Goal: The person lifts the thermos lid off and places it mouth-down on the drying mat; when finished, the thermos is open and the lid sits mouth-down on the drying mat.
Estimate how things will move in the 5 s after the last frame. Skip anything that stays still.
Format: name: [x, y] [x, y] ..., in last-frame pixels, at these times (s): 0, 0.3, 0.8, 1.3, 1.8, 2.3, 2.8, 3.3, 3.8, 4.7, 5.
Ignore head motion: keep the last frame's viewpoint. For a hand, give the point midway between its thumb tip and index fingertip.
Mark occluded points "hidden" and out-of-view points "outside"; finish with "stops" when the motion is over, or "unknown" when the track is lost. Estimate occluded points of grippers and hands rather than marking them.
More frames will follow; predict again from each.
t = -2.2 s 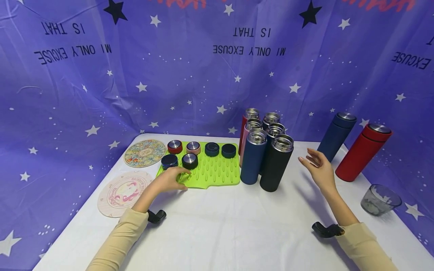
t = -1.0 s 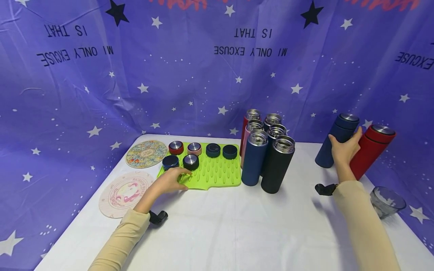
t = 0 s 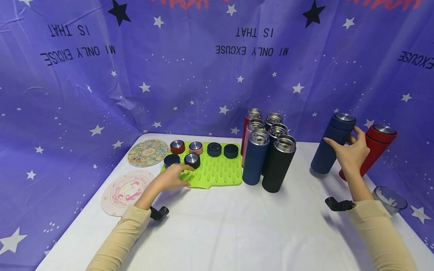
navy blue thermos body: [330, 148] [330, 154] [313, 174] [275, 182] [258, 186] [256, 188] [255, 188] [261, 186] [264, 181] [265, 182] [269, 179]
navy blue lid with steel top: [344, 120] [340, 126] [318, 142] [275, 151] [247, 159] [235, 169] [230, 172] [229, 169] stops
left hand: [191, 178] [201, 175] [223, 166] [228, 155] [230, 160] [237, 172] [234, 176] [232, 171] [231, 166] [231, 173] [231, 168]
right hand: [341, 131] [337, 139] [318, 158] [277, 167] [253, 174] [245, 179] [243, 180] [248, 180] stops

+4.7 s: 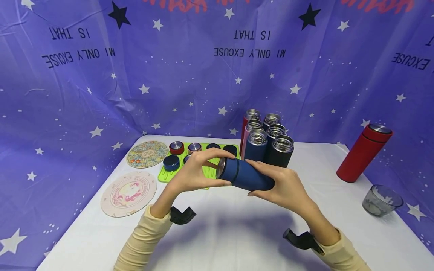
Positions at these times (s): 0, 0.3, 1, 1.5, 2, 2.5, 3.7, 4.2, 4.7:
navy blue thermos body: [263, 181] [268, 177] [265, 180] [268, 179] [267, 178] [265, 181] [270, 171] [270, 171] [285, 168]
navy blue lid with steel top: [227, 169] [227, 166] [227, 170] [228, 170] [227, 167] [229, 172] [221, 157] [216, 155] [211, 159]
left hand: [230, 172] [230, 167] [230, 172] [231, 172] [230, 169] [231, 175] [222, 157] [219, 156] [215, 160]
right hand: [248, 180] [247, 177] [248, 179] [248, 179] [248, 178] [250, 180] [255, 171] [262, 166] [284, 162]

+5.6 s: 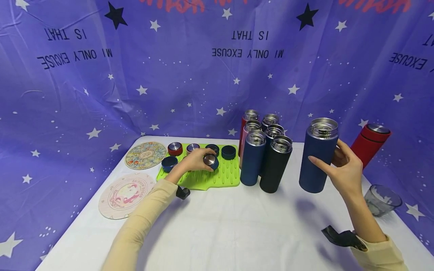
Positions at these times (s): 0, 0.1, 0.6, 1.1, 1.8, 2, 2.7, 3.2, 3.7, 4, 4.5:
navy blue thermos body: [317, 157] [319, 153] [313, 145] [302, 141] [292, 141] stops
left hand: [213, 163] [213, 163] [213, 164] [212, 163] [203, 171] [199, 177] [189, 182] stops
right hand: [321, 148] [323, 145] [318, 137] [306, 133] [296, 136] [296, 137] [301, 144] [323, 151] [373, 152] [379, 152] [371, 144]

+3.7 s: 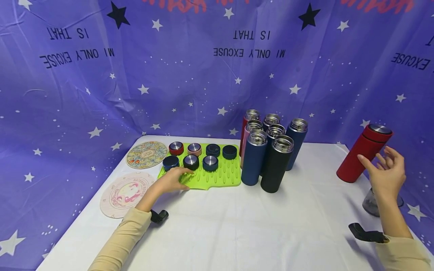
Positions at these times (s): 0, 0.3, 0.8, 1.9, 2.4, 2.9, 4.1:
red thermos body: [361, 157] [361, 157] [361, 157] [349, 166] [322, 178] [286, 180] [255, 181]
red lid with steel top: [378, 132] [378, 132] [379, 133] [360, 136] [327, 145] [285, 148] [233, 167]
left hand: [190, 182] [190, 182] [190, 182] [202, 177] [213, 163] [222, 152] [236, 169]
right hand: [375, 152] [381, 153] [373, 144] [358, 150] [326, 162] [285, 166] [243, 176]

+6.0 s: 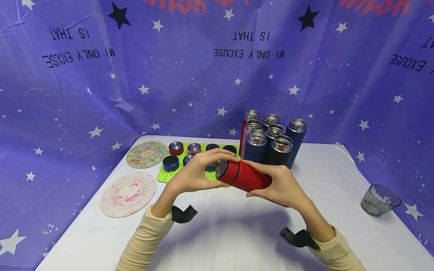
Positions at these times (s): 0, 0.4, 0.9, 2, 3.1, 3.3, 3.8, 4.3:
red thermos body: [261, 183] [261, 181] [262, 180] [262, 183] [263, 181] [266, 177] [268, 175] [263, 180]
left hand: [231, 174] [232, 172] [232, 171] [232, 174] [233, 173] [231, 167] [231, 165] [230, 170]

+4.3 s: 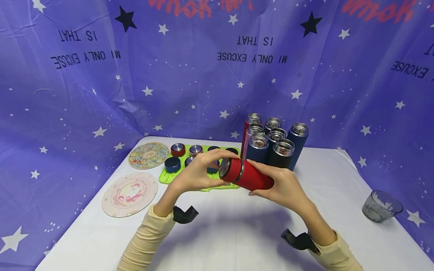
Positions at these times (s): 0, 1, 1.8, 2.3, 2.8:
red thermos body: [264, 182] [267, 175] [299, 175] [320, 168] [314, 165]
red lid with steel top: [230, 169] [218, 155] [222, 160] [228, 164] [232, 166]
left hand: [232, 172] [221, 156] [225, 162] [231, 166] [233, 168]
right hand: [249, 179] [259, 168] [303, 165] [326, 159] [320, 157]

